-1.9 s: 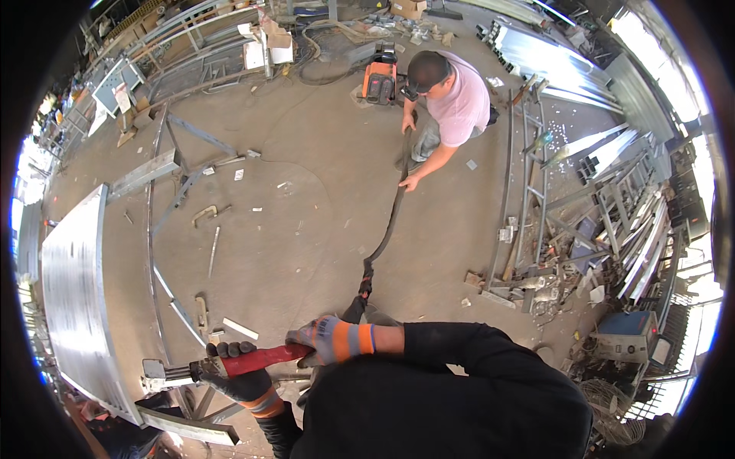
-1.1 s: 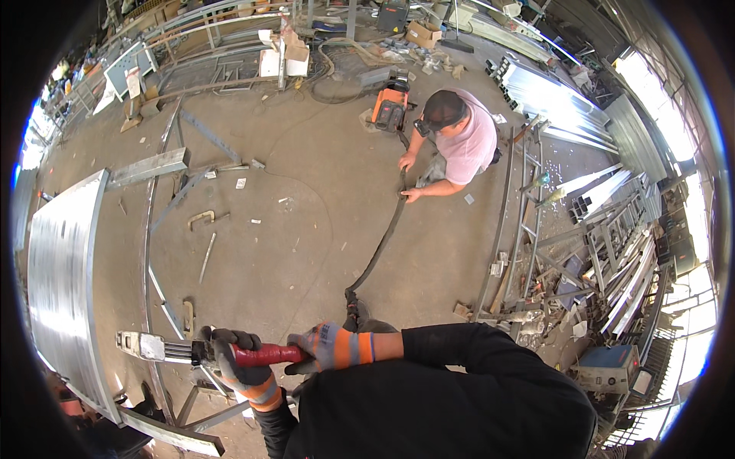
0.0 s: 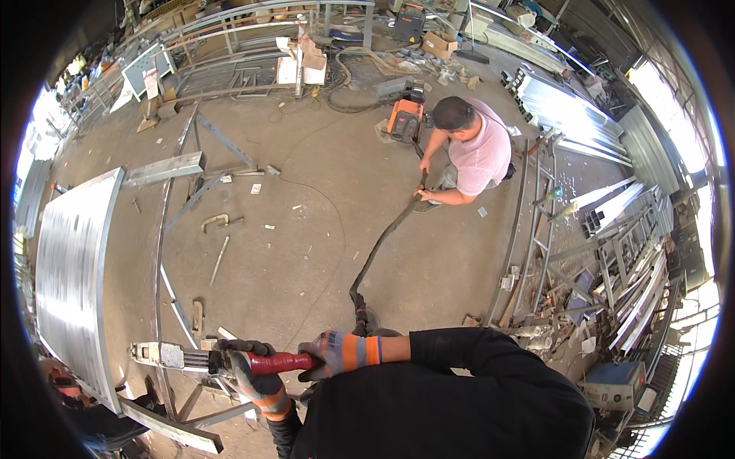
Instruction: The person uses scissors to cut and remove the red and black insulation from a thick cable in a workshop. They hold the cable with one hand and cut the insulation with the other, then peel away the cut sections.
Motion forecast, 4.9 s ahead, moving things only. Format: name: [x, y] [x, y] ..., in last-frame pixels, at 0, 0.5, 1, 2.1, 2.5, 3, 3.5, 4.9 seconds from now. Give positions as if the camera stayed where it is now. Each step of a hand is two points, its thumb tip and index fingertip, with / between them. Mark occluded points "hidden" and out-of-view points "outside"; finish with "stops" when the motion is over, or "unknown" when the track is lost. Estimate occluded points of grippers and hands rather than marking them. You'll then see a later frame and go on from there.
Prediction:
welding gun with red-taped handle and black cable: [266, 364] [265, 368] [267, 368] [297, 354] [296, 360] [296, 360] [297, 357] [271, 348]
left hand: [233, 354]/[238, 344] [231, 359]/[237, 351] [234, 361]/[235, 347] [274, 355]/[255, 343] [262, 352]/[239, 341] [261, 359]/[240, 346] [259, 354]/[244, 345] [222, 357]/[241, 332]
right hand: [305, 380]/[306, 358] [304, 383]/[304, 361] [304, 383]/[304, 362] [316, 376]/[302, 349] [321, 374]/[314, 356] [319, 370]/[312, 353] [322, 370]/[313, 352] [311, 348]/[286, 343]

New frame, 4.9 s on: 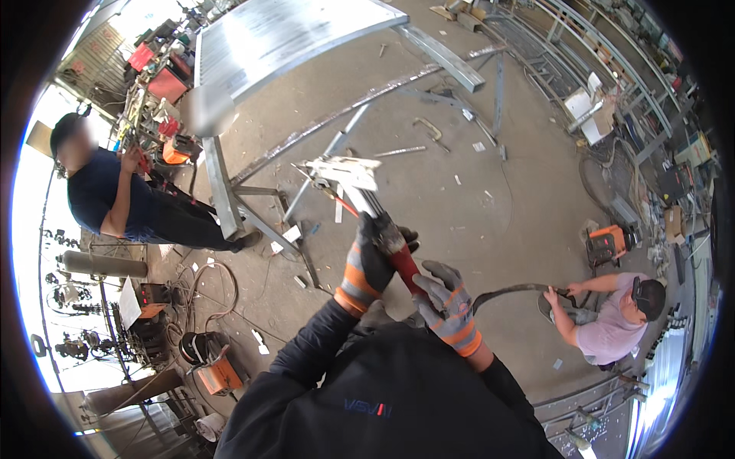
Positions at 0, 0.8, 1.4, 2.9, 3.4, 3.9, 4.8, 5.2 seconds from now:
welding gun with red-taped handle and black cable: [403, 263] [426, 290] [390, 298] [330, 378] [323, 419] [302, 421] [298, 344] [312, 298]
left hand: [360, 218]/[397, 224] [375, 242]/[417, 246] [339, 268]/[363, 265] [307, 358]/[317, 357] [302, 413]/[311, 406] [287, 408]/[293, 402] [296, 401]/[296, 397] [309, 391]/[307, 389]
right hand: [423, 300]/[421, 277] [432, 318]/[429, 289] [400, 324]/[400, 302] [359, 383]/[357, 374] [346, 423]/[346, 408] [324, 430]/[322, 415] [312, 356]/[315, 347] [317, 307]/[322, 301]

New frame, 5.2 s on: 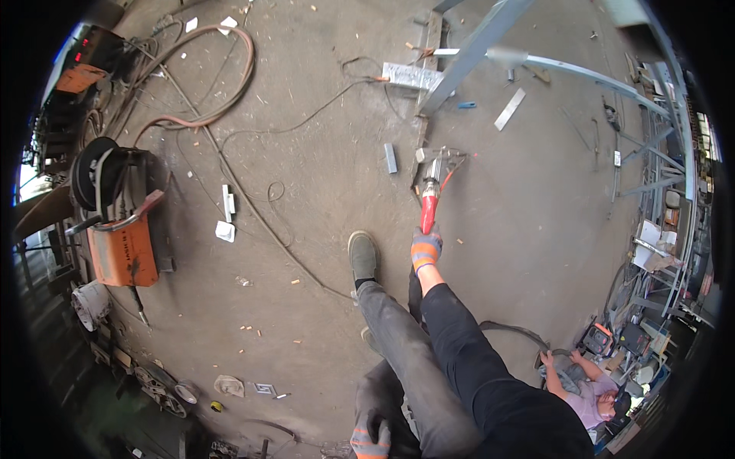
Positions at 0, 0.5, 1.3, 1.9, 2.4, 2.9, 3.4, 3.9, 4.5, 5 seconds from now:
welding gun with red-taped handle and black cable: [428, 211] [405, 206] stops
left hand: [383, 425]/[373, 413] [371, 411]/[360, 400] [96, 90]/[99, 93] unknown
right hand: [417, 228]/[427, 223] [404, 234]/[407, 228] unknown

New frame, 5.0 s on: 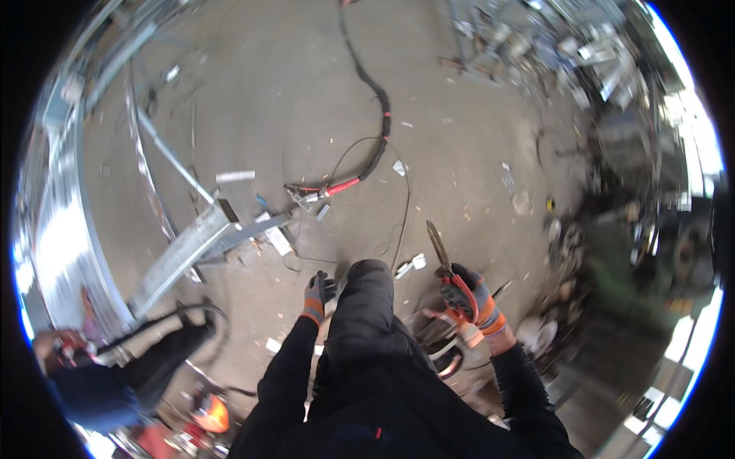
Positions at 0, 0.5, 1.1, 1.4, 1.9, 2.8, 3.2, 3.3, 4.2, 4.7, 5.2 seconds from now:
red-handled scissors: [448, 271] [392, 134] [371, 149] [352, 119] [372, 146] [379, 154] stops
left hand: [317, 271]/[325, 274] [356, 185]/[362, 187] [343, 173]/[348, 171] [355, 184]/[360, 183] [334, 184]/[338, 182] [335, 182]/[340, 175] [337, 182]/[342, 175] [337, 182]/[342, 175] [340, 183]/[347, 175] stops
right hand: [440, 289]/[439, 276] [394, 134]/[388, 142] [379, 147]/[374, 157] [360, 125]/[355, 128] [379, 146]/[374, 147] [385, 155]/[380, 158] stops

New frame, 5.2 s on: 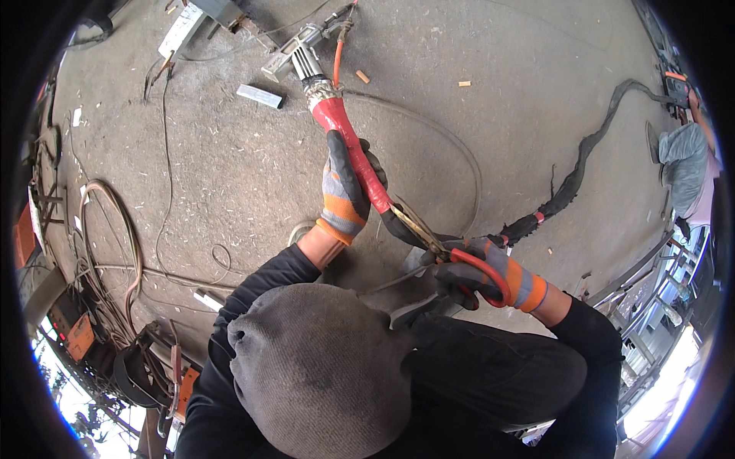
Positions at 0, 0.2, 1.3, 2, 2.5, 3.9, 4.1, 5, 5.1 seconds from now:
welding gun with red-taped handle and black cable: [351, 147] [352, 148] [353, 146] [373, 155] [376, 153] [384, 164] stops
red-handled scissors: [440, 250] [437, 250] [435, 256] [456, 198] [414, 203] [473, 265] [469, 264] [462, 265] [459, 265]
left hand: [331, 133]/[364, 147] [331, 134]/[364, 147] [331, 135]/[367, 148] [354, 144]/[391, 159] [362, 153]/[389, 156] [415, 233]/[401, 173] [414, 233]/[402, 176] [416, 233]/[396, 166] [417, 232]/[396, 165]
right hand: [443, 273]/[435, 266] [440, 271]/[429, 258] [430, 274]/[423, 256] [442, 222]/[451, 187] [419, 218]/[411, 189] [477, 283]/[468, 276] [477, 278]/[465, 286] [466, 288]/[458, 287] [463, 296]/[451, 285]

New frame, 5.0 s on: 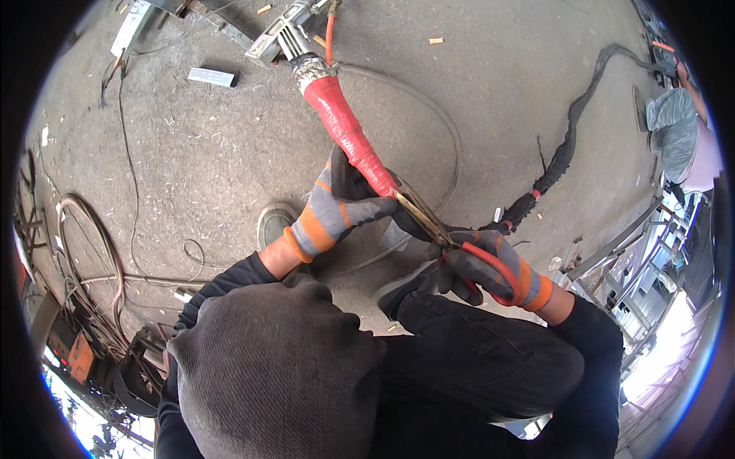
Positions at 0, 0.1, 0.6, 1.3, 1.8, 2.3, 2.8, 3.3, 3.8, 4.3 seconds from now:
welding gun with red-taped handle and black cable: [348, 134] [348, 135] [346, 135] [347, 135] [347, 134] [348, 135] [385, 162] [380, 160] stops
red-handled scissors: [446, 240] [442, 240] [440, 246] [458, 234] [447, 237] [447, 232] [454, 165] [478, 252] [471, 255] [458, 255]
left hand: [390, 207]/[363, 133] [391, 205]/[362, 132] [391, 206]/[366, 136] [389, 208]/[365, 136] [389, 205]/[365, 136] [389, 205]/[365, 136] [401, 235]/[397, 160] [405, 225]/[402, 172] stops
right hand: [452, 266]/[443, 265] [449, 276]/[435, 263] [434, 265]/[424, 251] [458, 257]/[446, 249] [455, 253]/[447, 269] [458, 247]/[441, 257] [455, 234]/[443, 201] [482, 265]/[472, 266] [481, 267]/[471, 281] [465, 266]/[454, 274]

